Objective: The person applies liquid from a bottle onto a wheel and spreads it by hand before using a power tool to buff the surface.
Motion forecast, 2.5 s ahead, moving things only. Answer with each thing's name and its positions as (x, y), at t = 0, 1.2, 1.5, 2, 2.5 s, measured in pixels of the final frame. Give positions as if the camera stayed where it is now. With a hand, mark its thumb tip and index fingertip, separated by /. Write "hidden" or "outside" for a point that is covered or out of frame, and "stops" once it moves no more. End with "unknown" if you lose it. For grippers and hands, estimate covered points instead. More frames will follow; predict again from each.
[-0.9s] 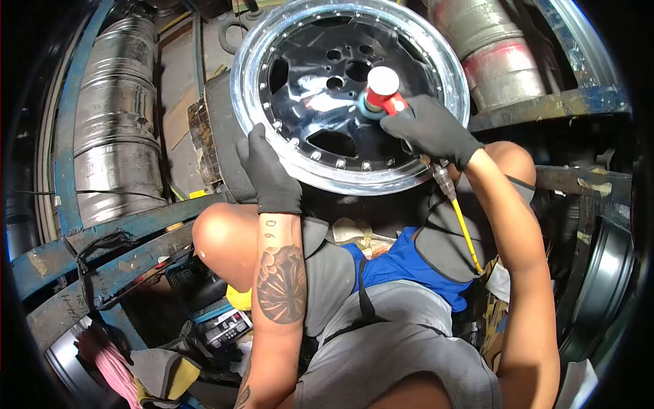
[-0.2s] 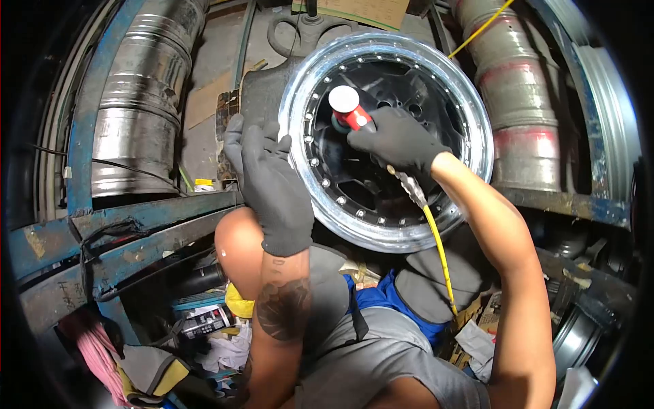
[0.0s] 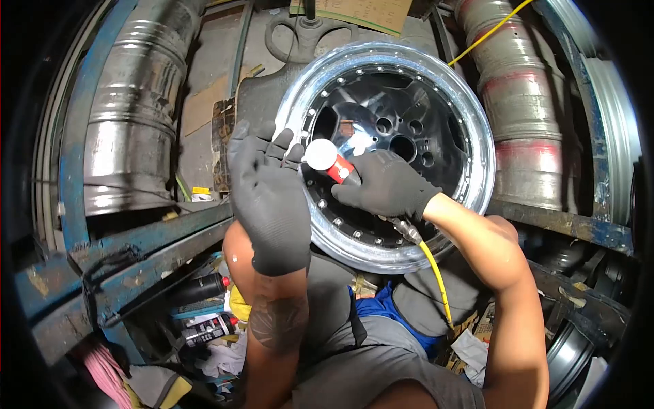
black wheel with chrome rim: (385, 155) (373, 131) (380, 134) (382, 136) (387, 144)
red air polisher with yellow hose: (335, 167) (356, 79) (398, 81) (414, 97) (380, 129)
left hand: (242, 145)/(247, 121) (420, 145)/(434, 136) (449, 165)/(458, 150) (469, 190)/(475, 177) (446, 219)/(458, 216)
right hand: (341, 192)/(359, 183) (351, 97)/(370, 115) (393, 98)/(398, 118) (408, 115)/(418, 136) (383, 155)/(399, 155)

